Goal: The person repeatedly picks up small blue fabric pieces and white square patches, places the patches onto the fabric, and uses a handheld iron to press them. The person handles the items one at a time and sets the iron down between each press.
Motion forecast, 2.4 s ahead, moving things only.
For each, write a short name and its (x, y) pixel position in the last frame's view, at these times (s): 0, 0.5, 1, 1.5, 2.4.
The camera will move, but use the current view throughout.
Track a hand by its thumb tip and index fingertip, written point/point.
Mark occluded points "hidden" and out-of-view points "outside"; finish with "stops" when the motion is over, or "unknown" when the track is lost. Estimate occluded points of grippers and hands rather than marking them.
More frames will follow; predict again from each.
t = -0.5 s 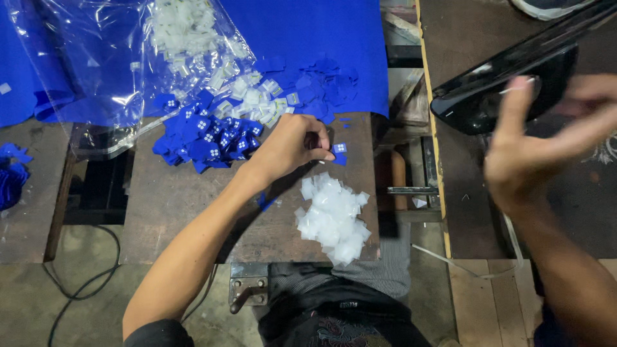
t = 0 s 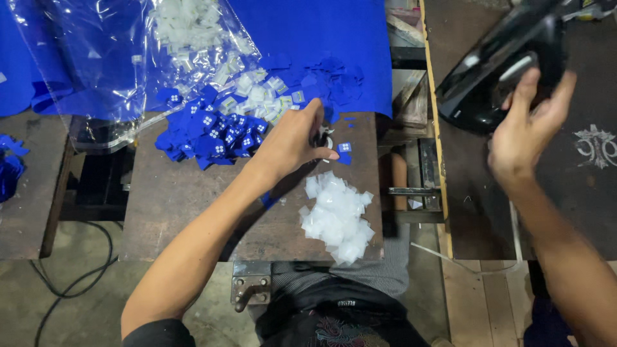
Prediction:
black handheld iron: (503, 69) (420, 133) (413, 135) stops
left hand: (340, 161)/(315, 129) (336, 161)/(316, 113) stops
right hand: (535, 72)/(541, 68) (402, 130)/(453, 115) (396, 137)/(442, 117) (396, 137)/(434, 115) (396, 139)/(437, 122)

